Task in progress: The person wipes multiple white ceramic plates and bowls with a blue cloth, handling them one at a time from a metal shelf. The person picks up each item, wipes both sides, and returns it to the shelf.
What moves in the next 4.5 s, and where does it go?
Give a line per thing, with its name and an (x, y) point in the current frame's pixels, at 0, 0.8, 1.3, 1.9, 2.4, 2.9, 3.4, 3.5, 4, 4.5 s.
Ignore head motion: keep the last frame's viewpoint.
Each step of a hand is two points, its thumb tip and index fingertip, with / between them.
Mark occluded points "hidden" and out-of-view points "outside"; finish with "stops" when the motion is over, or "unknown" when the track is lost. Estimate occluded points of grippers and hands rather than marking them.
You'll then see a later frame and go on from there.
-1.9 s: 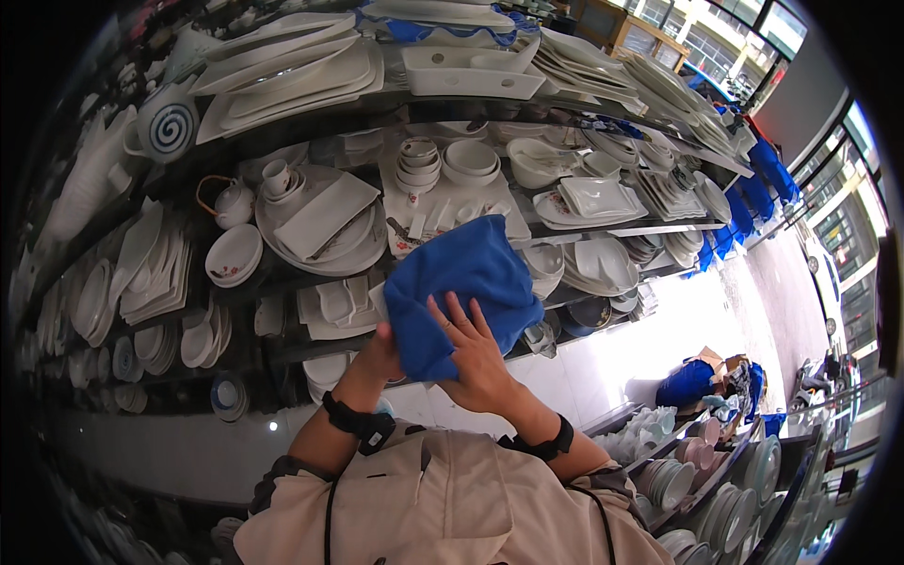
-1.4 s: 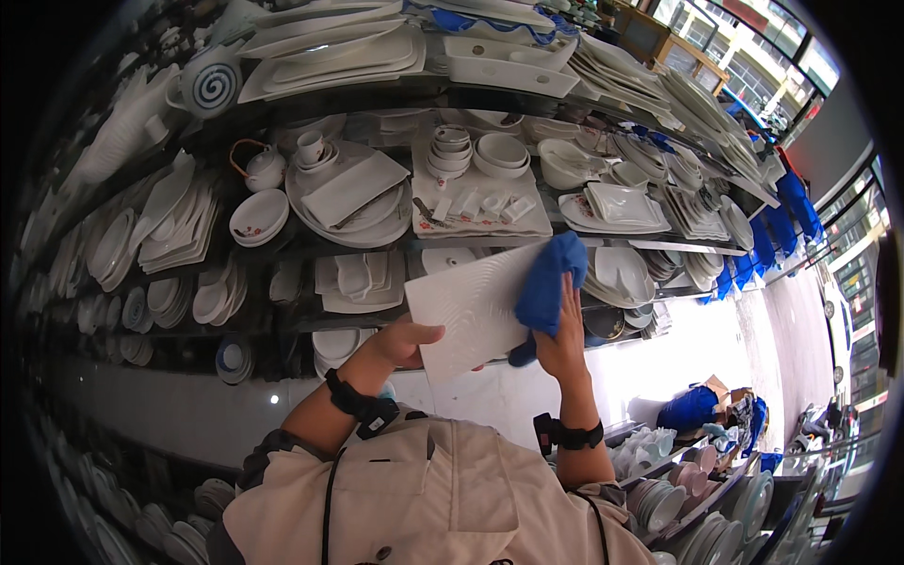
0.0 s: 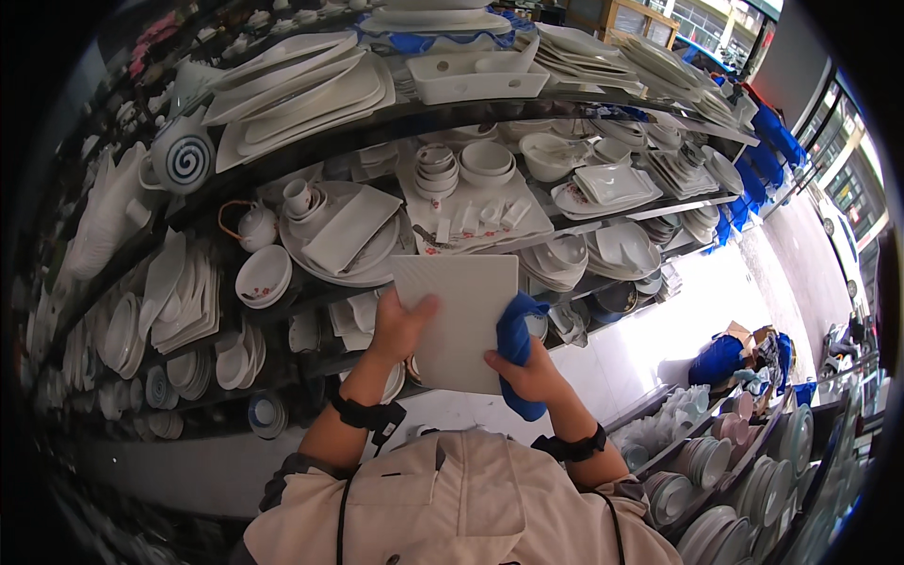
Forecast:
blue cloth: (518, 343) (439, 383) (483, 366) (424, 395) (497, 361) (555, 308) (557, 260) (553, 257) (545, 253) (552, 249)
flat white textured rectangular plate: (459, 321) (405, 282) (399, 354) (412, 295) (462, 287) (498, 264) (506, 218) (506, 217) (496, 214) (495, 211)
left hand: (433, 298)/(431, 275) (336, 284)/(331, 258) (378, 342)/(367, 319) (374, 297)/(381, 306) (429, 282)/(418, 291) (481, 258)/(464, 248) (486, 268)/(495, 228) (484, 265)/(493, 227) (474, 258)/(484, 225) (477, 252)/(480, 220)
right hand: (492, 354)/(489, 337) (458, 342)/(466, 316) (452, 368)/(454, 348) (413, 364)/(418, 339) (500, 333)/(504, 318) (558, 269)/(555, 261) (555, 227)/(553, 223) (553, 224)/(550, 220) (540, 219)/(538, 219) (545, 218)/(549, 225)

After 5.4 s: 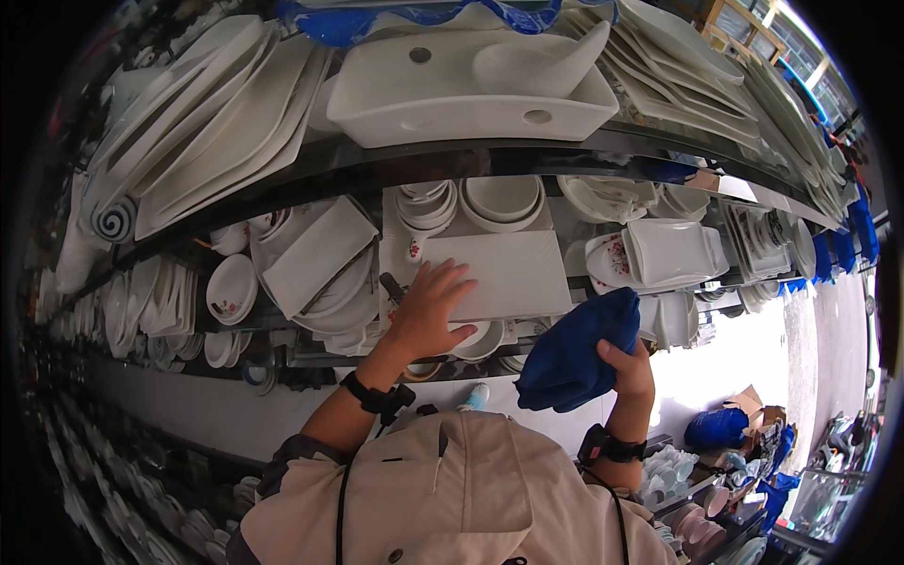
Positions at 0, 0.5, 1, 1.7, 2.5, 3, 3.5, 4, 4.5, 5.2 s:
blue cloth: (576, 350) (452, 353) (363, 346) (368, 344) (386, 346) (453, 397) (516, 429) (507, 436) (464, 471) (506, 515)
white rectangular tray with raised ends: (319, 257) (319, 257) (342, 256) (345, 253) (341, 292) (366, 353) (425, 425) (436, 419) (472, 408) (521, 428)
left hand: (470, 326)/(474, 284) (317, 294)/(298, 287) (303, 292)/(296, 294) (304, 284)/(304, 277) (274, 338)/(287, 305) (280, 378)/(320, 346) (388, 445)/(429, 423) (350, 449)/(415, 421) (388, 462)/(444, 443) (431, 486)/(444, 441)
right hand: (598, 343)/(592, 314) (465, 356)/(460, 317) (361, 333)/(373, 314) (362, 333)/(374, 319) (421, 313)/(413, 299) (454, 374)/(463, 356) (433, 456)/(442, 436) (470, 480)/(477, 464) (431, 510)/(420, 493) (542, 502)/(551, 455)

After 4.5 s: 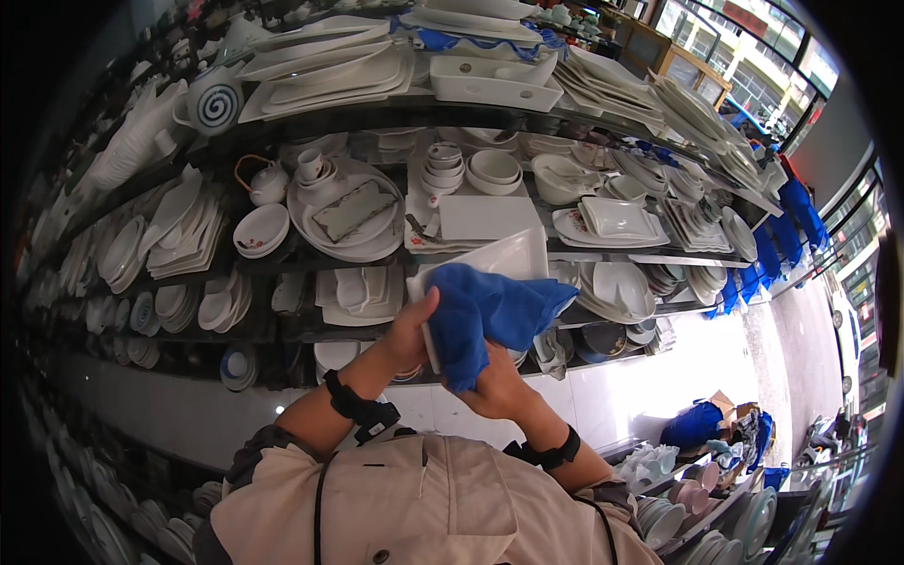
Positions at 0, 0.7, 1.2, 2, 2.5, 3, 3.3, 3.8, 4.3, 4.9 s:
blue cloth: (487, 314) (526, 365) (549, 366) (437, 335) (365, 344) (348, 358) (366, 337) (358, 303) (382, 312) (500, 315)
white rectangular tray with raised ends: (487, 275) (525, 294) (496, 303) (329, 319) (314, 241) (305, 281) (312, 300) (289, 325) (294, 298) (447, 245)
left hand: (429, 289)/(469, 292) (460, 327)/(470, 288) (429, 313)/(441, 289) (301, 295)/(312, 282) (257, 280)/(292, 242) (308, 276)/(323, 258) (322, 303)/(338, 279) (322, 325)/(335, 297) (317, 304)/(329, 274) (402, 243)/(396, 222)
right hand: (454, 377)/(448, 343) (557, 322)/(554, 298) (565, 329)/(574, 301) (426, 349)/(434, 311) (406, 304)/(423, 289) (355, 327)/(367, 303) (375, 304)/(391, 289) (335, 319)/(350, 303) (355, 312)/(363, 287) (524, 266)/(530, 272)

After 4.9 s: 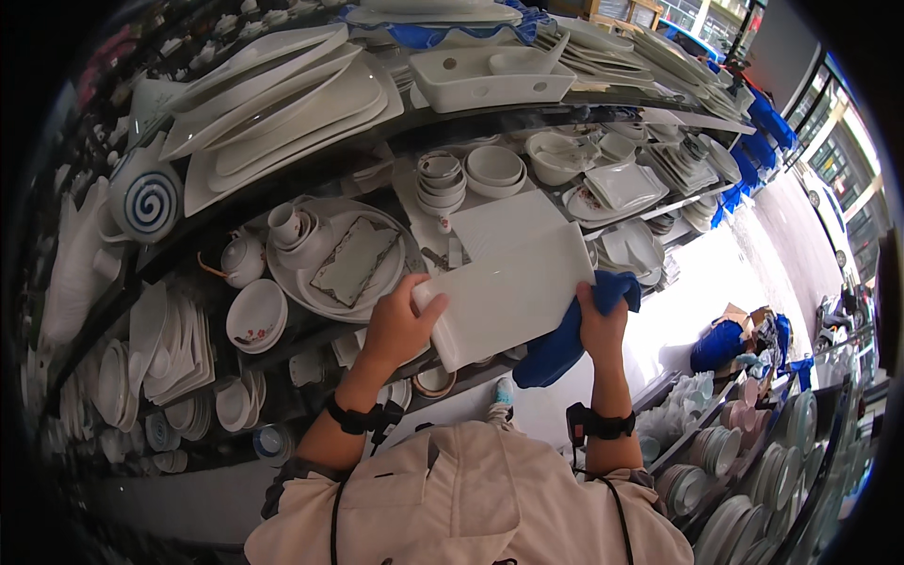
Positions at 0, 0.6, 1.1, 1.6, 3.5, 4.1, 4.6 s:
blue cloth: (568, 339) (577, 247) (576, 242) (587, 242) (481, 288) (452, 296) (486, 311)
white rectangular tray with raised ends: (508, 294) (515, 229) (508, 230) (512, 226) stops
small rectangular plate with patterned rim: (353, 261) (353, 261) (353, 261) (353, 261) (365, 255) (358, 274) (422, 326)
left hand: (447, 299)/(426, 272) (469, 249)/(444, 232) (461, 245)/(438, 228) (459, 243)/(435, 229) (371, 294)/(345, 256) (356, 330)/(334, 277) (404, 383)/(400, 323)
right hand: (580, 283)/(583, 284) (567, 212)/(577, 220) (557, 216)/(569, 221) (570, 211)/(583, 218) (488, 277)/(480, 258) (487, 296)/(459, 271) (466, 319)/(460, 286)

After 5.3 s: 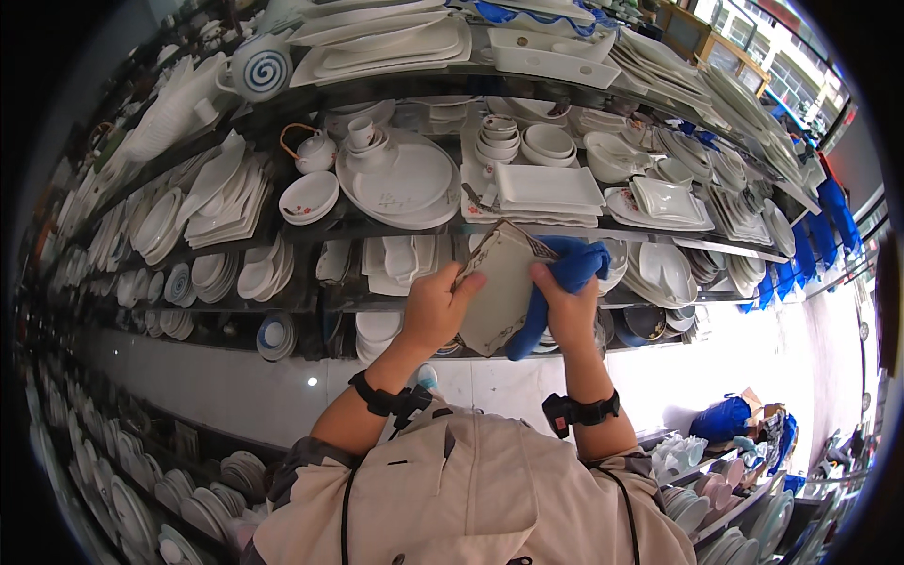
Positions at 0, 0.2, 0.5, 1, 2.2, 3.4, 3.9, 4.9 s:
blue cloth: (558, 282) (543, 297) (494, 353) (549, 317) (561, 298) (459, 305) (472, 300) (445, 294)
small rectangular plate with patterned rim: (499, 287) (495, 286) (457, 272) (475, 299) (498, 307) (417, 260) (440, 317) (427, 214)
left hand: (481, 277)/(462, 286) (469, 276)/(462, 278) (431, 271)/(441, 267) (450, 306)/(435, 266) (460, 304)/(463, 302) (403, 307)/(433, 290) (428, 304)/(460, 300) (402, 235)/(397, 227)
right hand: (530, 269)/(538, 251) (508, 294)/(514, 272) (482, 335)/(488, 324) (532, 330)/(544, 323) (532, 305)/(538, 278) (460, 373)/(430, 327) (470, 335)/(450, 283) (442, 259)/(445, 257)

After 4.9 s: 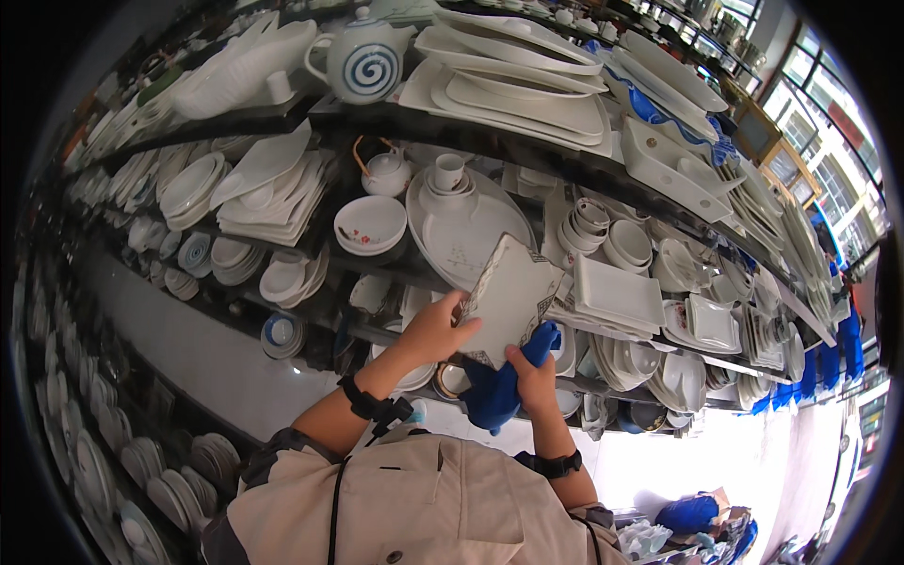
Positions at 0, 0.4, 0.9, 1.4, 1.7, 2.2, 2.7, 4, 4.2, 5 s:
blue cloth: (501, 384) (478, 329) (486, 308) (485, 309) (485, 309) (486, 306) (491, 312) (647, 347) (645, 344) (668, 355)
white rectangular tray with raised ends: (617, 294) (617, 294) (617, 294) (617, 294) (617, 294) (617, 294) (617, 294) (613, 294) (614, 292) (649, 299)
small rectangular plate with patterned rim: (507, 299) (491, 261) (486, 253) (484, 252) (483, 252) (481, 250) stops
left hand: (477, 317)/(470, 301) (453, 263)/(445, 264) (453, 252)/(443, 256) (452, 251)/(441, 254) (451, 253)/(438, 255) (450, 250)/(436, 251) (453, 242)/(435, 238) (575, 291)/(556, 295) (578, 290)/(560, 295) (606, 306)/(590, 301)
right hand: (509, 349)/(509, 344) (485, 294)/(496, 309) (479, 278)/(495, 298) (478, 276)/(497, 295) (477, 276)/(496, 294) (477, 277)/(494, 294) (493, 286)/(500, 299) (650, 315)/(653, 328) (648, 317)/(651, 328) (679, 337)/(683, 319)

